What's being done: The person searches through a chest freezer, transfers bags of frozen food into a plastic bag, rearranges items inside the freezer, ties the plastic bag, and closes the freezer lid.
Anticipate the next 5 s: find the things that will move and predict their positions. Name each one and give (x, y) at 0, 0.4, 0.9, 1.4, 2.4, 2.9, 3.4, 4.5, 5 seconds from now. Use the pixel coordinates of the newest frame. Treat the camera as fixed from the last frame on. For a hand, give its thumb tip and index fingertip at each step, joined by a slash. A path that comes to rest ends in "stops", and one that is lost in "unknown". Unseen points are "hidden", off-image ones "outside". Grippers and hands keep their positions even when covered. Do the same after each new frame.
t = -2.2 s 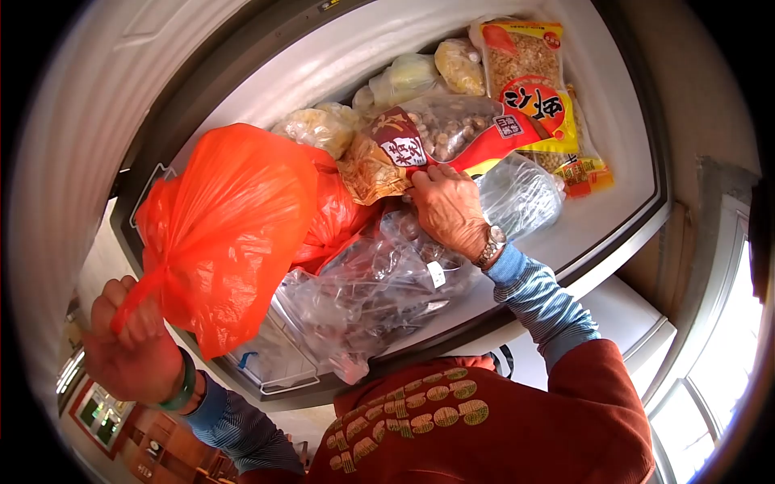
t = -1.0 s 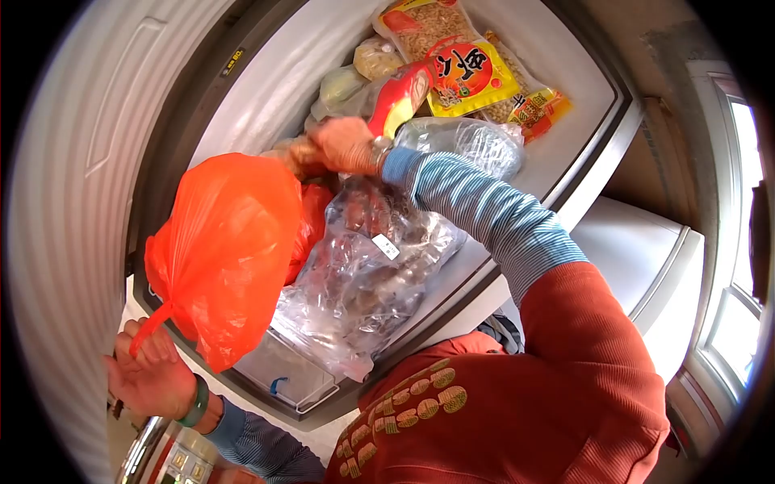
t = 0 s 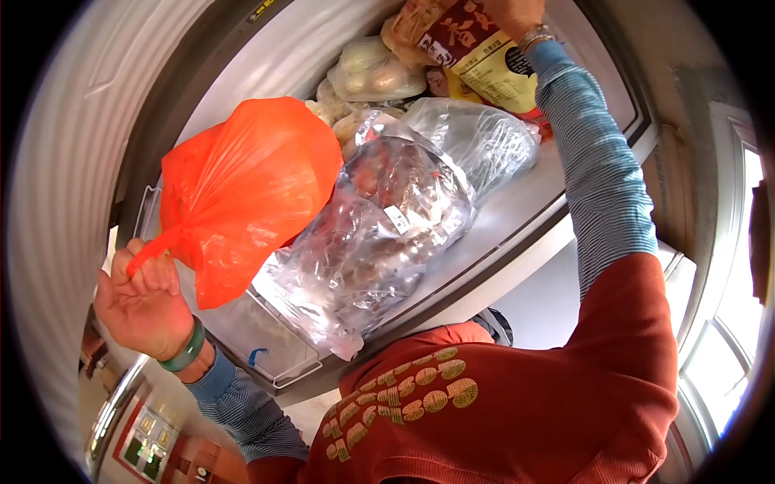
red plastic carrier bag of food: (248, 194) (240, 193) (237, 196) (237, 196) (239, 201) (241, 199) (239, 198) (237, 205) (232, 262)
maroon and yellow mushroom packet: (475, 51) (442, 60) (464, 50) (546, 61) (535, 62) stops
small clear bag of yellow food: (407, 36) (407, 36) (407, 36) (407, 36) (396, 33) (397, 42) (356, 65) (328, 110) (328, 110)
left hand: (98, 269)/(134, 296) (105, 285)/(135, 304) (123, 296)/(148, 316) (133, 297)/(157, 317) (153, 301)/(171, 320) (155, 298)/(175, 317) (157, 292)/(178, 317) (173, 294)/(183, 262) (143, 298)/(169, 319)
right hand: outside (404, 31)/(406, 6) (467, 10)/(479, 13) (551, 24)/(564, 16) (407, 50)/(391, 22) (401, 37)/(405, 7) (344, 85)/(338, 70) (384, 160)/(381, 124) (399, 173)/(408, 137)

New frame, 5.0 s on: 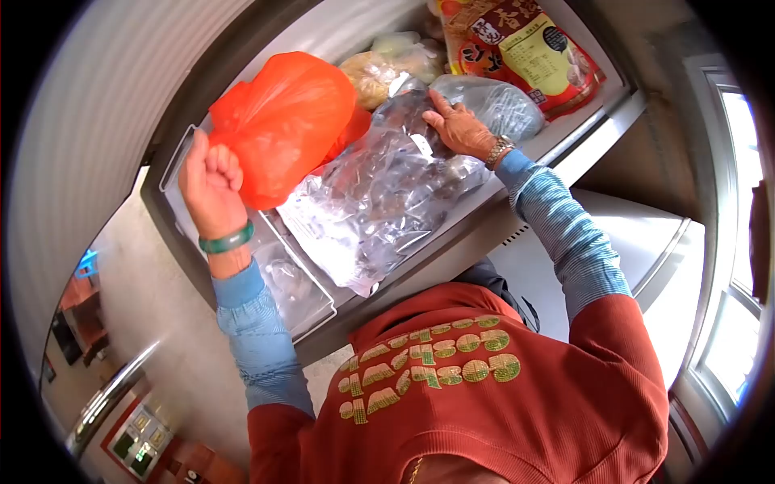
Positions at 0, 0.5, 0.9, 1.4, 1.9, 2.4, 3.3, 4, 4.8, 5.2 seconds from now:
red plastic carrier bag of food: (286, 123) (398, 17) (451, 3) (433, 20) (434, 31) (430, 53) (421, 39) (420, 54) (423, 40) (419, 40)
large clear bag of dark frozen food: (381, 194) (381, 194) (381, 194) (381, 194) (381, 194) (395, 178) stops
left hand: (194, 132)/(205, 170) outside outside (428, 17)/(422, 29) (431, 69)/(424, 47) (382, 176)/(355, 145) (387, 170)/(354, 144) (372, 160)/(356, 143) (365, 201)/(325, 170) unknown
right hand: (424, 119)/(430, 95) (439, 65)/(438, 38) outside (434, 45)/(444, 21) (471, 43)/(474, 37) (447, 141)/(455, 112) (431, 37)/(441, 27) (448, 21)/(451, 23) (446, 28)/(454, 21) (449, 8)/(454, 13)

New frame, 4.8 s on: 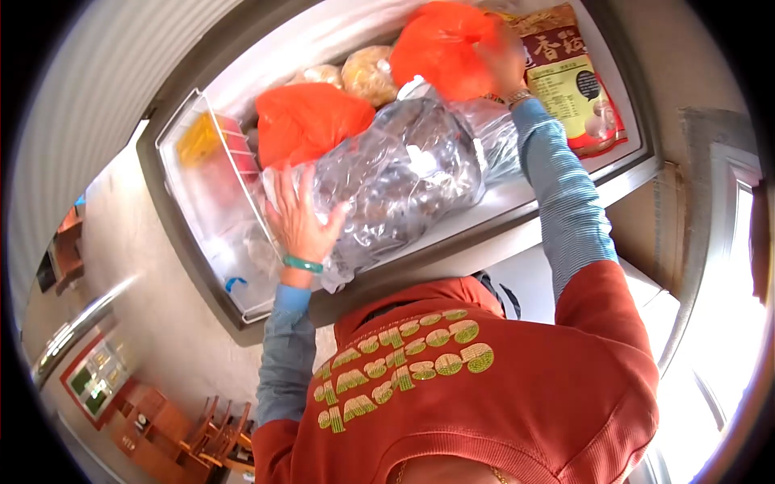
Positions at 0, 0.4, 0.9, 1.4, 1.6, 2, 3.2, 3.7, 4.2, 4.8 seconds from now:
red plastic carrier bag of food: (448, 51) (445, 49) (439, 49) (399, 79) (342, 200) (319, 310) (343, 303) (345, 297) (339, 300) (320, 365)
right hand: (475, 44)/(486, 38) (485, 23)/(489, 28) (473, 16)/(477, 21) outside outside/(419, 39) (236, 305)/(262, 300) (339, 287)/(326, 269) (339, 281)/(336, 264) (353, 271)/(335, 261) (357, 290)/(348, 273)

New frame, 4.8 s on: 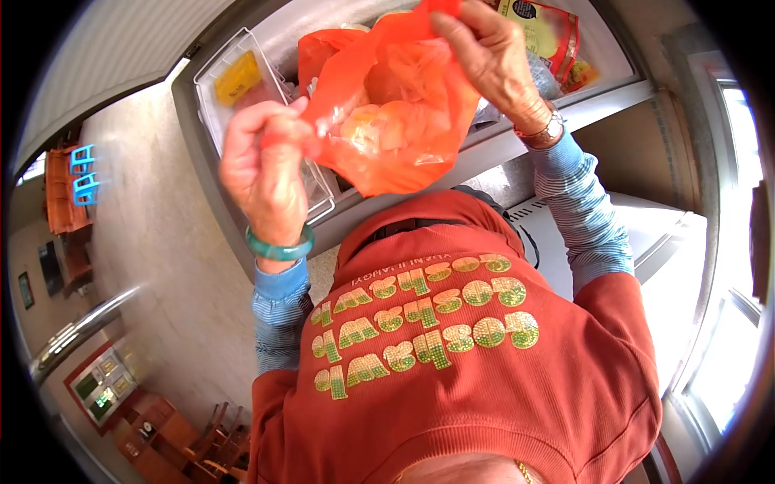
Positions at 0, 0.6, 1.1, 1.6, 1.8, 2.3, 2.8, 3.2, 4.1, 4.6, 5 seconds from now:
red plastic carrier bag of food: (394, 111) (386, 120) (376, 120) (430, 91) (444, 69) (240, 118) (221, 210) (217, 229) (241, 113) (178, 199) (165, 412)
large clear bag of dark frozen food: (422, 115) (422, 115) (422, 115) (422, 115) (422, 115) (422, 115) (402, 116) (412, 79) (407, 12) (414, 16) (414, 16)
left hand: (283, 123)/(286, 108) (293, 192)/(256, 143) (296, 167)/(251, 119) (439, 106)/(435, 43) (400, 48)/(389, 22) unknown
right hand: (438, 23)/(430, 14) (557, 46)/(534, 40) (470, 35)/(466, 37) (442, 91)/(441, 75) (526, 21)/(515, 9) (454, 87)/(435, 46) (420, 85)/(408, 62) (432, 48)/(422, 35) (422, 21)/outside unknown

